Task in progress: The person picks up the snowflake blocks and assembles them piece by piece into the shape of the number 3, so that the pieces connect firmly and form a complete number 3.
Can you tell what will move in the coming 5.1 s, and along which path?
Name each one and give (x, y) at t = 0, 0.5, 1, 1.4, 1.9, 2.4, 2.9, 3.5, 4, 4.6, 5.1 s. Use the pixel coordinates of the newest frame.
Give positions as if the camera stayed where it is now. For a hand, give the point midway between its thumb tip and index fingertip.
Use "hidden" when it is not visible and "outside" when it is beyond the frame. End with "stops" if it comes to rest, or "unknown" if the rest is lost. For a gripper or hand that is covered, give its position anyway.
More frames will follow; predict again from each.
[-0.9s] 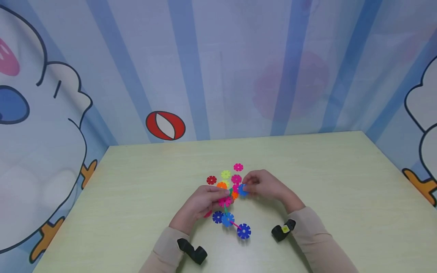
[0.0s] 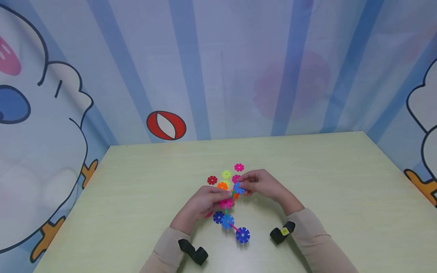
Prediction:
multicolored snowflake block chain: (227, 221) (227, 222) (228, 222) (227, 224) (226, 227) (224, 228) (225, 239) (210, 238) (202, 238) (205, 239) (207, 239)
light blue snowflake block: (239, 188) (239, 188) (238, 190) (237, 192) (235, 193) (234, 195) (230, 204) (213, 200) (203, 200) (205, 201) (207, 201)
left hand: (231, 190) (231, 191) (231, 191) (230, 192) (229, 194) (228, 196) (228, 196) (212, 195) (203, 195) (205, 196) (206, 197)
right hand: (237, 180) (237, 181) (236, 182) (235, 184) (234, 186) (232, 188) (226, 192) (219, 196) (215, 208) (218, 212) (220, 209)

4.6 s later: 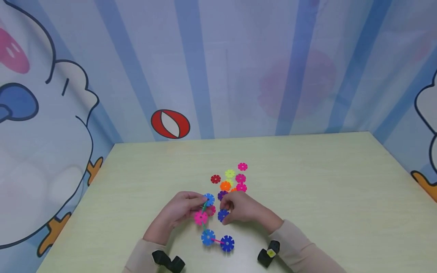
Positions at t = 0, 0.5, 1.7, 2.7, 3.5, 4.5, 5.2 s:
multicolored snowflake block chain: (208, 237) (210, 238) (215, 240) (217, 241) (201, 243) (198, 238) (203, 241)
light blue snowflake block: (208, 199) (210, 200) (214, 202) (215, 204) (202, 208) (196, 204) (200, 206)
dark blue snowflake block: (223, 216) (224, 215) (222, 196) (221, 197) (210, 199) (203, 196) (208, 198)
pink snowflake block: (211, 210) (211, 210) (211, 210) (211, 210) (211, 210) (209, 211) (219, 198)
right hand: (221, 211) (223, 208) (223, 193) (222, 196) (210, 195) (208, 207) (218, 191)

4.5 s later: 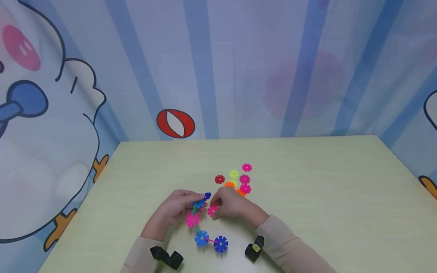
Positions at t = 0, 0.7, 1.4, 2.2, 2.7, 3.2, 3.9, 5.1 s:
multicolored snowflake block chain: (201, 238) (206, 241) (209, 245) (211, 247) (213, 246) (222, 254) (220, 252) (220, 251)
light blue snowflake block: (200, 204) (204, 206) (209, 210) (210, 212) (211, 212) (208, 218) stops
dark blue snowflake block: (207, 196) (212, 198) (216, 202) (217, 204) (217, 204) (215, 211) (212, 210) (212, 209)
pink snowflake block: (213, 211) (223, 199) (224, 199) (224, 201) (223, 202) (222, 206) (219, 205) (218, 204)
left hand: (206, 193) (210, 195) (215, 199) (215, 199) (215, 199) (219, 201) (216, 201) (215, 200)
right hand: (211, 207) (222, 191) (222, 190) (222, 193) (221, 193) (219, 196) (234, 188) (239, 189)

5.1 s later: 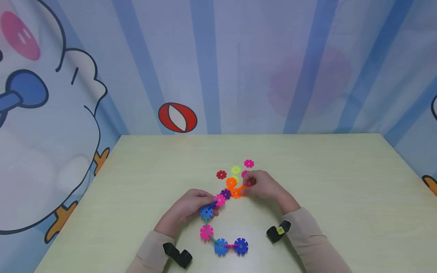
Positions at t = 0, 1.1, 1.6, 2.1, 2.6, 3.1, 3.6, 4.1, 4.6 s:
multicolored snowflake block chain: (221, 246) (222, 247) (224, 244) (231, 243) (234, 244) (237, 244) (240, 248) stops
light blue snowflake block: (207, 213) (207, 213) (208, 212) (211, 214) (213, 215) (214, 215) (213, 223) stops
dark blue snowflake block: (213, 205) (213, 205) (213, 204) (216, 205) (218, 206) (219, 206) (216, 214) stops
orange snowflake block: (243, 188) (231, 195) (230, 196) (230, 197) (231, 198) (230, 197) (229, 201) stops
left hand: (217, 196) (217, 196) (217, 195) (218, 195) (220, 196) (220, 196) (225, 196) stops
right hand: (241, 185) (232, 191) (232, 194) (231, 195) (232, 196) (231, 195) (229, 196) (245, 178) (246, 180)

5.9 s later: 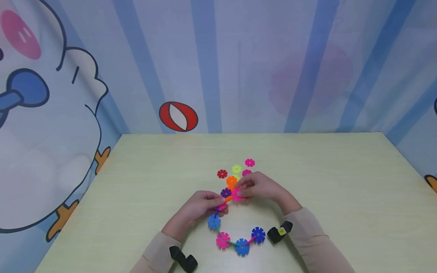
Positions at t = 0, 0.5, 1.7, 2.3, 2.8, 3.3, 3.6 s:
multicolored snowflake block chain: (242, 246) (244, 247) (239, 249) (238, 249) (238, 252) (237, 253) (234, 254)
light blue snowflake block: (214, 222) (215, 224) (215, 220) (214, 220) (213, 223) (211, 227) (207, 229)
pink snowflake block: (223, 206) (223, 207) (224, 206) (224, 206) (223, 208) (219, 210) (215, 211)
orange snowflake block: (229, 199) (228, 200) (230, 200) (231, 201) (230, 203) (227, 206) (222, 206)
pink snowflake block: (238, 195) (237, 196) (239, 199) (239, 199) (238, 202) (234, 205) (230, 204)
left hand: (225, 197) (225, 197) (227, 196) (225, 195) (224, 196) (220, 199) (217, 200)
right hand: (235, 187) (234, 188) (237, 190) (239, 188) (241, 185) (232, 184) (225, 188)

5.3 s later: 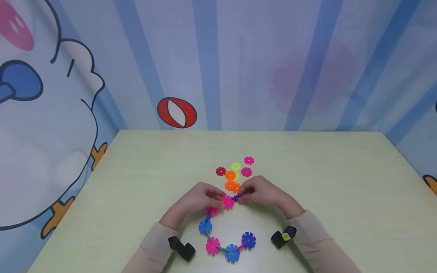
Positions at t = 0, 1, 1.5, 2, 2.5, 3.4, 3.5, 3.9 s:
multicolored snowflake block chain: (232, 253) (232, 254) (231, 255) (227, 254) (214, 252) (183, 226) (183, 223) (181, 207)
light blue snowflake block: (206, 227) (204, 228) (205, 228) (207, 224) (203, 215) (201, 197) (203, 195) (206, 187)
dark blue snowflake block: (208, 218) (208, 218) (208, 219) (211, 215) (210, 209) (209, 197) (210, 195) (212, 190)
pink snowflake block: (212, 211) (213, 211) (214, 213) (216, 207) (217, 204) (217, 199) (218, 199) (219, 195)
pink snowflake block: (228, 202) (229, 204) (230, 205) (233, 205) (234, 207) (227, 212) (226, 213) (223, 211)
purple snowflake block: (237, 197) (236, 199) (238, 200) (241, 202) (243, 207) (233, 221) (231, 221) (224, 222)
left hand: (225, 196) (225, 196) (225, 195) (208, 208) (206, 210) (202, 191) (203, 189) (206, 182)
right hand: (236, 195) (235, 197) (237, 198) (242, 201) (243, 206) (246, 171) (245, 169) (243, 168)

